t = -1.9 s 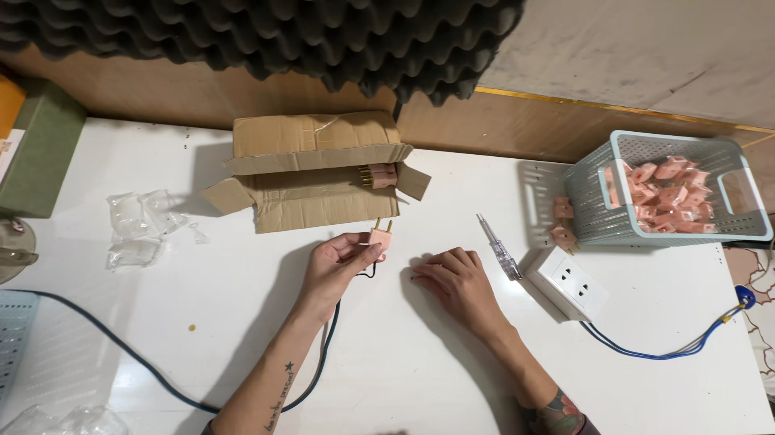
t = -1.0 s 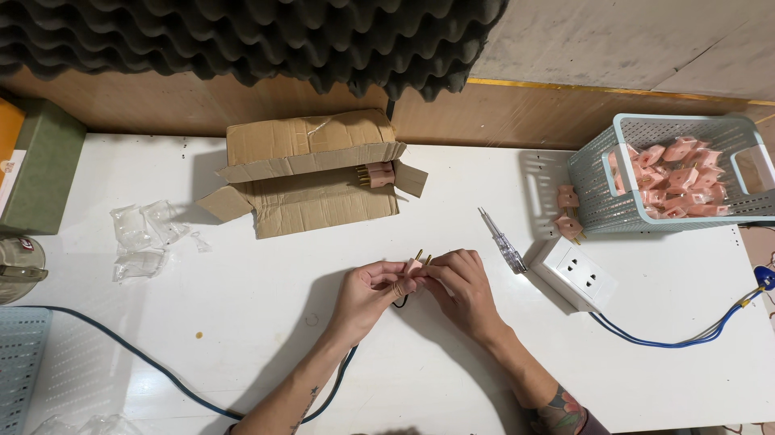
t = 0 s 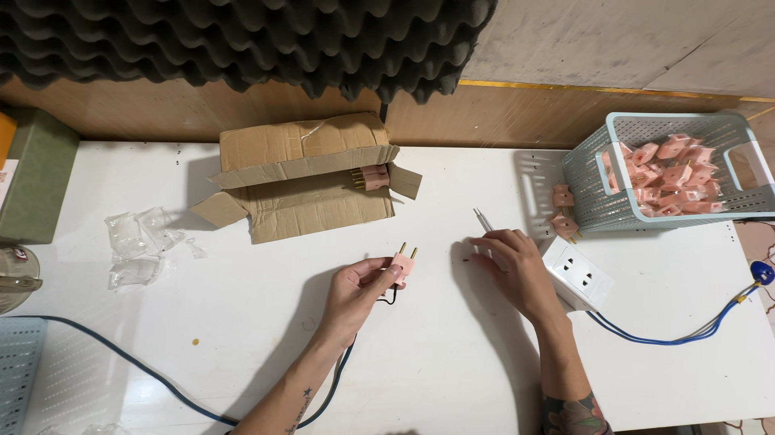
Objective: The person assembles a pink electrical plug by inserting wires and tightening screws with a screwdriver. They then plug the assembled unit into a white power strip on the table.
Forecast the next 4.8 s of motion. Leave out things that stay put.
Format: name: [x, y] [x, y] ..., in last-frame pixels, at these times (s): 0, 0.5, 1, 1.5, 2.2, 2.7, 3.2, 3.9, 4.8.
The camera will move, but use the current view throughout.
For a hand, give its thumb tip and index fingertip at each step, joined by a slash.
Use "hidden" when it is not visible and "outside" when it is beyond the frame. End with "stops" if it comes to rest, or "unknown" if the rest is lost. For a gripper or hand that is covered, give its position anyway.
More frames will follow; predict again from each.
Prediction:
pink two-pin plug with dark cable: [401, 266] [404, 267] [403, 266] [393, 257] [389, 255] [391, 256] [392, 256] [395, 260] [397, 269]
clear-handled screwdriver: [489, 231] [489, 231] [489, 231] [485, 251] [453, 275] [452, 275] [452, 275] [488, 233] [488, 230]
left hand: [399, 268]/[399, 260] [400, 269]/[398, 260] [400, 268]/[397, 259] [387, 262]/[386, 250] [385, 261]/[381, 248] [387, 261]/[384, 248] [388, 261]/[384, 249] [391, 266]/[396, 255] [390, 269]/[399, 263]
right hand: [476, 255]/[472, 243] [468, 263]/[466, 255] [463, 252]/[459, 249] [493, 261]/[502, 250] [460, 282]/[460, 272] [459, 282]/[458, 275] [459, 283]/[458, 278] [497, 248]/[499, 243] [463, 256]/[463, 253]

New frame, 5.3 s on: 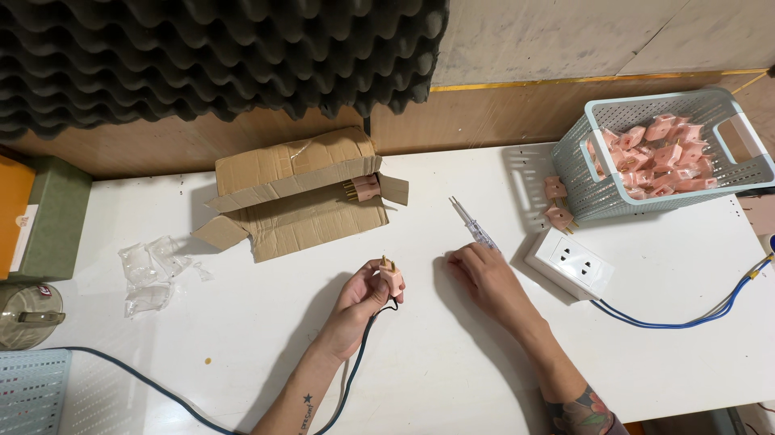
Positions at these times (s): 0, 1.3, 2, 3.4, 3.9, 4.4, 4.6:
pink two-pin plug with dark cable: [391, 279] [409, 298] [409, 306] [414, 292] [411, 288] [415, 281] [415, 281]
left hand: [388, 281]/[395, 273] [410, 299]/[410, 289] [412, 307]/[413, 296] [411, 296]/[415, 283] [406, 291]/[411, 283] [407, 290]/[402, 277] [414, 295]/[407, 278]
right hand: [448, 269]/[452, 264] [419, 293]/[412, 297] [419, 300]/[420, 313] [424, 281]/[421, 295] [433, 282]/[420, 297] [422, 283]/[418, 294] [425, 281]/[419, 293]

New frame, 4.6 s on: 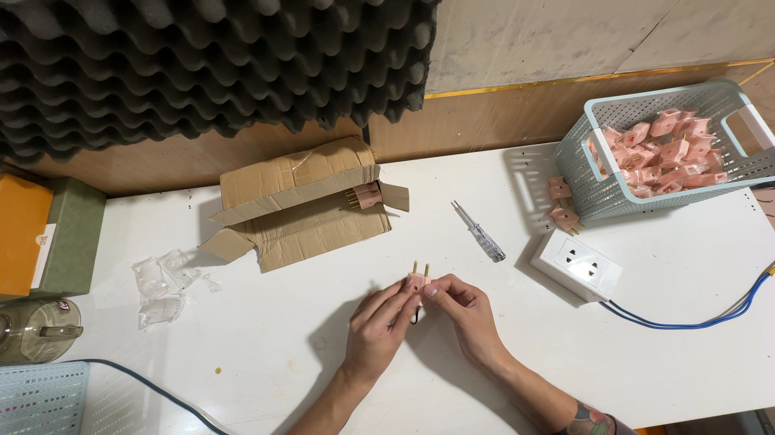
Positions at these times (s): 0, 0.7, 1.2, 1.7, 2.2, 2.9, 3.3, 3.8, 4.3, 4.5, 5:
pink two-pin plug with dark cable: [418, 286] [404, 276] [393, 271] [372, 259] [379, 262] [377, 262] [392, 222] [379, 214] [371, 214] [373, 215] [379, 218]
clear-handled screwdriver: [480, 232] [480, 232] [476, 230] [436, 269] [433, 276] [425, 274] [440, 233] [432, 227] [420, 225] [426, 228] [427, 233]
left hand: [418, 300]/[410, 284] [403, 288]/[414, 279] [391, 281]/[396, 278] [373, 271]/[371, 262] [379, 274]/[378, 266] [380, 277]/[375, 267] [391, 237]/[387, 227] [382, 229]/[373, 220] [375, 228]/[367, 219] [377, 230]/[372, 220] [383, 229]/[379, 219]
right hand: [428, 286]/[423, 298] [419, 301]/[406, 280] [494, 249]/[498, 244] [454, 281]/[455, 268] [454, 287]/[454, 274] [446, 287]/[440, 274] [456, 235]/[452, 217] [450, 239]/[449, 228] [436, 234]/[437, 225] [437, 243]/[438, 229] [435, 249]/[440, 233]

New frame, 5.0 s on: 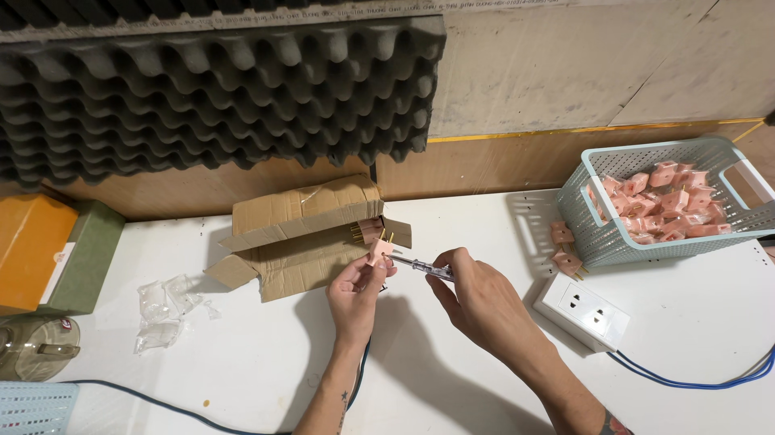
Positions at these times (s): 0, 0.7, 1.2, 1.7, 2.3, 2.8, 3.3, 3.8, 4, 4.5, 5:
right hand: [434, 284]/[439, 268] [435, 268]/[435, 258] [434, 274]/[454, 269] [435, 274]/[441, 256] [428, 278]/[434, 258] [431, 292]/[451, 257] [442, 284]/[453, 274] [429, 282]/[450, 281] [430, 262]/[431, 270] [426, 276]/[423, 257] [423, 285]/[426, 266]

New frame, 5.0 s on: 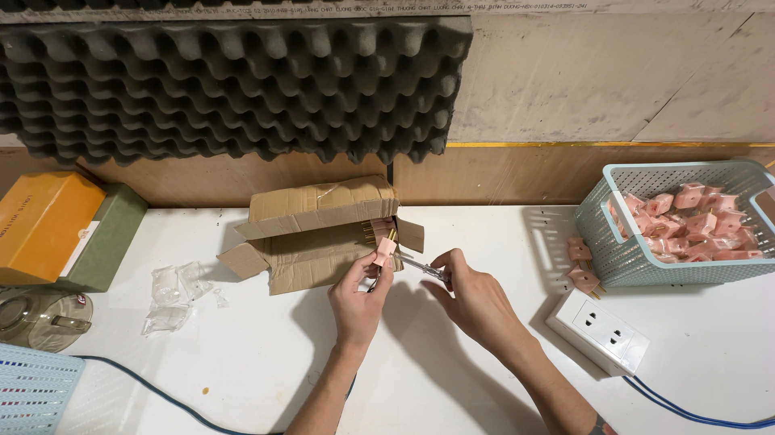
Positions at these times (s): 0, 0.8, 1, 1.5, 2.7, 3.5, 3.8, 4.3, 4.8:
right hand: [433, 288]/[436, 268] [431, 280]/[433, 273] [432, 278]/[431, 272] [429, 277]/[431, 274] [440, 275]/[429, 267] [431, 279]/[431, 274] [437, 285]/[438, 274] [433, 287]/[436, 266] [440, 273]/[439, 281]

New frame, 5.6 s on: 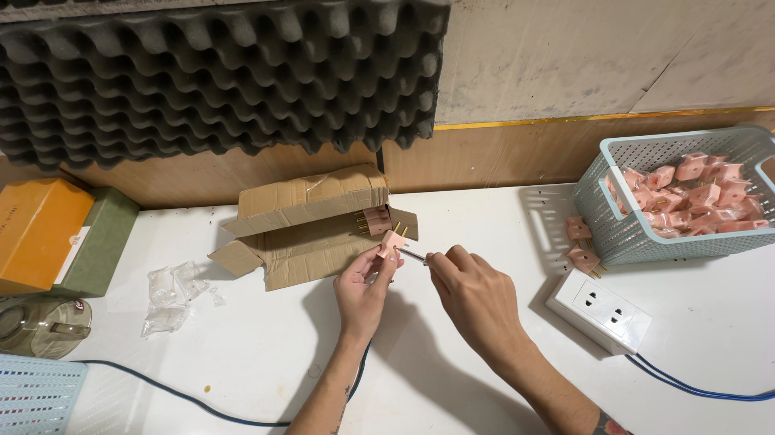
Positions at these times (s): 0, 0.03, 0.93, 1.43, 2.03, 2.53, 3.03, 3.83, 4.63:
right hand: [437, 267]/[433, 269] [436, 265]/[432, 270] [432, 265]/[437, 267] [432, 283]/[440, 267] [431, 272]/[428, 261] [436, 265]/[430, 261] [433, 267]/[429, 262] stops

